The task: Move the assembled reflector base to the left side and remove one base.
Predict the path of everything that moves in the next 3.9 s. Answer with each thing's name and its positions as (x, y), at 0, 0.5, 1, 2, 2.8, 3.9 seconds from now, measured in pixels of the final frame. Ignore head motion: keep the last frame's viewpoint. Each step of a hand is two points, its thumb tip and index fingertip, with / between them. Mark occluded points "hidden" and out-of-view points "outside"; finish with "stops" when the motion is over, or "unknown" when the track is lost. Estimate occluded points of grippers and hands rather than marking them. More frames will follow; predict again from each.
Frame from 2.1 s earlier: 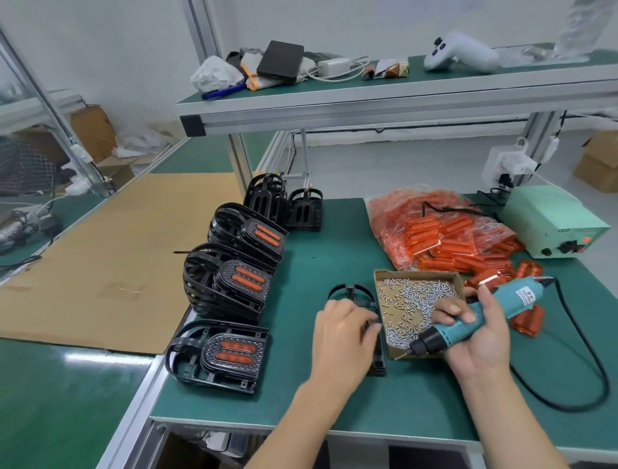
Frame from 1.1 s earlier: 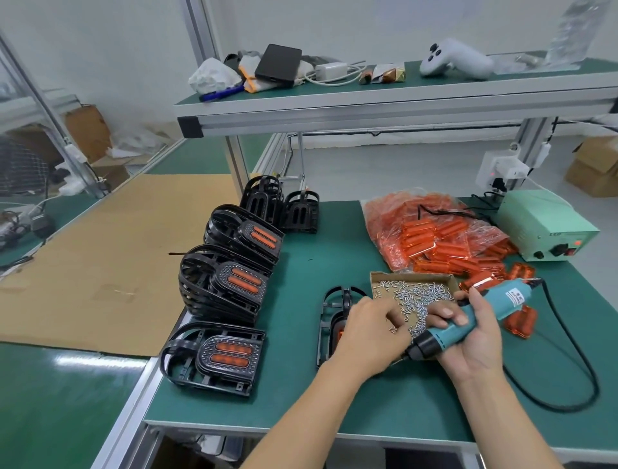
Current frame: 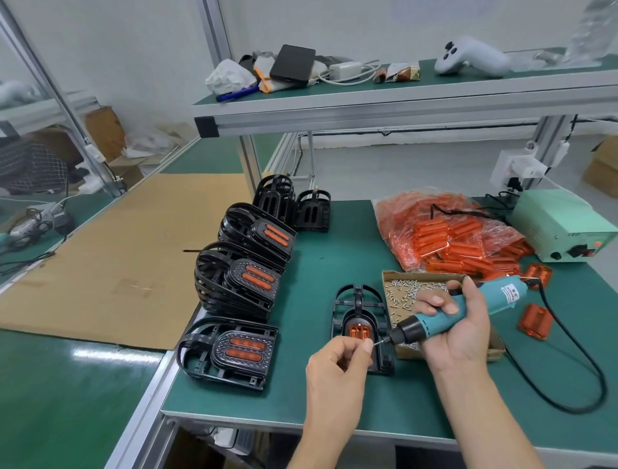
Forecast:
teal electric screwdriver: (461, 309) (450, 298) (407, 276) (369, 284) (442, 271) (474, 317)
black base with orange reflector: (361, 327) (361, 327) (363, 328) (361, 334) (364, 331) (316, 326)
left hand: (367, 339)/(372, 354) (357, 333)/(365, 353) (365, 356)/(363, 350) (360, 359)/(357, 349) (361, 359)/(361, 352) (313, 332)/(309, 328)
right hand: (458, 278)/(450, 287) (443, 266)/(437, 278) (373, 264)/(382, 275) (337, 284)/(354, 309) (417, 251)/(410, 262) (477, 284)/(468, 294)

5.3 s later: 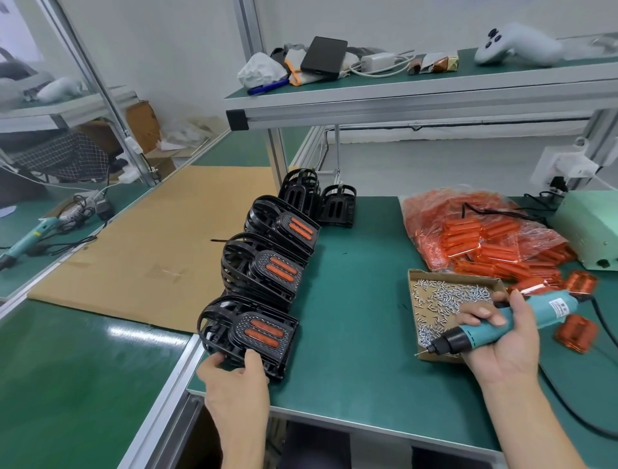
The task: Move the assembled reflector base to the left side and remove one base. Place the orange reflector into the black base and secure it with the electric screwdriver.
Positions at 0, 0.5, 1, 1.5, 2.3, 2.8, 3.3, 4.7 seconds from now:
teal electric screwdriver: (502, 322) (502, 322) (504, 321) (500, 317) (499, 309) (496, 319) stops
black plastic base: (338, 204) (338, 204) (338, 204) (342, 196) (356, 204) (366, 202) (378, 226) (383, 337)
left hand: (248, 354)/(222, 355) (257, 362)/(204, 349) (300, 292)/(286, 273) (363, 226)/(356, 202) (374, 227)/(365, 215) (360, 215)/(356, 207) (352, 244)/(358, 245) (440, 261)/(445, 259)
right hand: (508, 290)/(498, 300) (507, 290)/(498, 299) (507, 290)/(498, 298) (511, 288)/(494, 297) (513, 288)/(492, 297) (497, 288)/(486, 297) stops

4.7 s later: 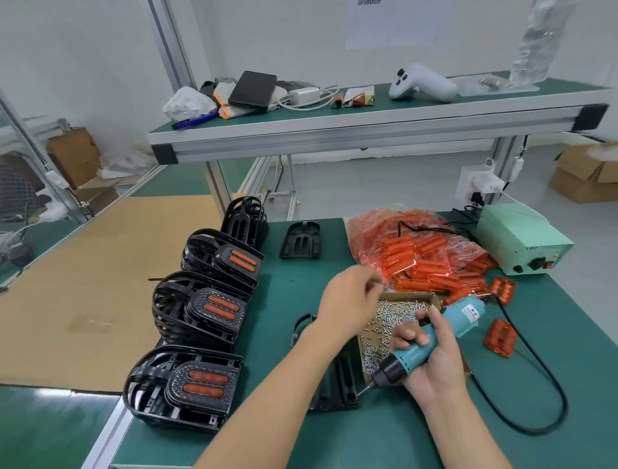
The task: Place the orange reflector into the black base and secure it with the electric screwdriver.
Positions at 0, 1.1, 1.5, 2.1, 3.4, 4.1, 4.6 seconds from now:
black plastic base: (330, 372) (330, 372) (322, 365) (321, 364) stops
orange reflector: hidden (314, 326) (325, 371) (325, 374) (325, 364) (324, 373) (323, 380)
left hand: (376, 284)/(381, 281) (314, 337)/(309, 343) (339, 377)/(322, 378) (335, 387)/(330, 379) (328, 382)/(329, 379) (337, 339)/(315, 349) (330, 349)/(311, 354)

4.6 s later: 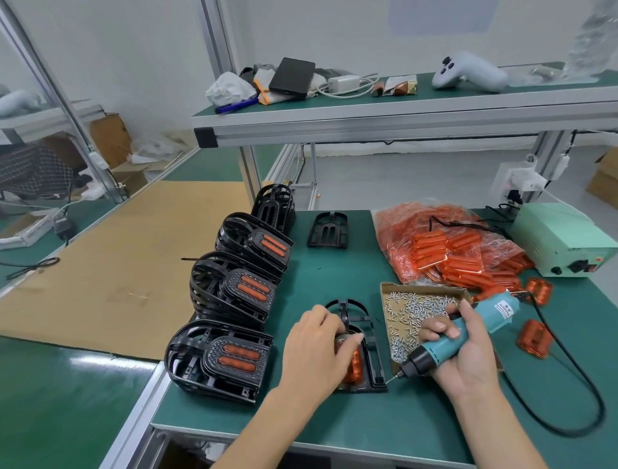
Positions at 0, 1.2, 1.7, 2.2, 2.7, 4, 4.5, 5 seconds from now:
teal electric screwdriver: (462, 334) (462, 334) (462, 334) (462, 329) (459, 320) (413, 277) (375, 270) (353, 273)
left hand: (360, 334)/(340, 338) (402, 339)/(401, 343) (397, 337)/(396, 342) (356, 362)/(361, 364) (352, 355)/(358, 367) (348, 345)/(353, 343) (349, 337)/(347, 335) (349, 339)/(346, 337)
right hand: (457, 298)/(453, 312) (457, 298)/(452, 312) (458, 299)/(452, 311) (463, 295)/(455, 307) (463, 284)/(453, 297) (385, 254)/(391, 267) (347, 258)/(352, 270) (325, 268)/(333, 286)

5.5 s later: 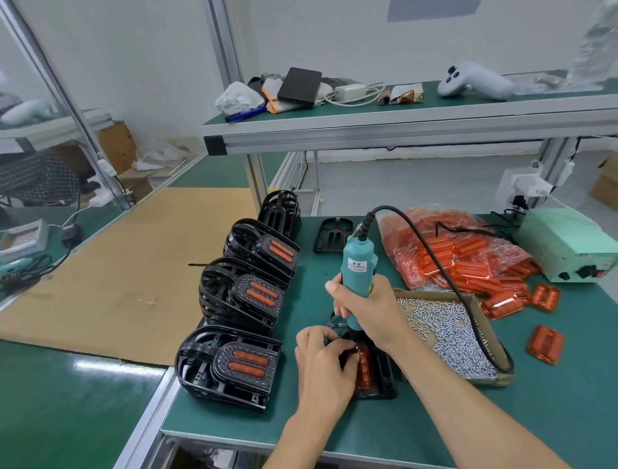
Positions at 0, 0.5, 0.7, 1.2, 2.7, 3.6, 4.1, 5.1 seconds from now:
teal electric screwdriver: (357, 280) (403, 261) (468, 252) (485, 259) (446, 270) (443, 271) (436, 274) (392, 300)
left hand: (354, 354)/(352, 343) (356, 355)/(355, 347) (374, 344)/(371, 344) (401, 347)/(407, 339) (349, 328)/(355, 322) (348, 328)/(358, 325) (355, 336)/(365, 331) (365, 383)/(363, 373)
right hand: (328, 280)/(339, 298) (368, 251)/(376, 264) (441, 227)/(440, 242) (471, 227)/(465, 240) (429, 239)/(426, 253) (427, 240)/(423, 254) (419, 243)/(416, 257) (362, 290)/(370, 307)

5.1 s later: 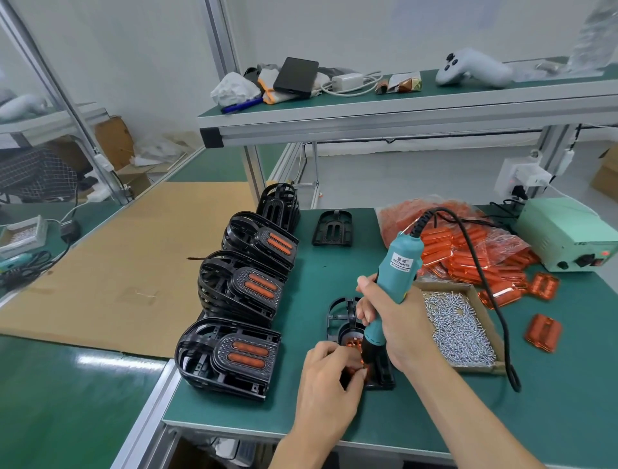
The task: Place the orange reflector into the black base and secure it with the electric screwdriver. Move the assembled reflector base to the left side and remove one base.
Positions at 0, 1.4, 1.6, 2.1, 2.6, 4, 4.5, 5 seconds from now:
teal electric screwdriver: (390, 290) (371, 306) (375, 303) (435, 272) (460, 317) stops
black plastic base: (360, 345) (363, 365) (363, 363) (362, 350) (357, 332) (281, 302) (221, 352) (229, 349)
orange reflector: (355, 357) (359, 373) (359, 372) (360, 362) (347, 345) (295, 307) (240, 343) (247, 349)
left hand: (363, 373)/(362, 363) (363, 386)/(353, 373) (364, 383)/(352, 376) (381, 388)/(364, 371) (368, 355)/(346, 339) (258, 318)/(251, 304) (205, 365)/(162, 326) (215, 373)/(168, 346)
right hand: (360, 281)/(368, 297) (337, 308)/(346, 324) (341, 302)/(348, 315) (403, 255)/(404, 264) (469, 284)/(458, 294) (460, 286)/(452, 297) stops

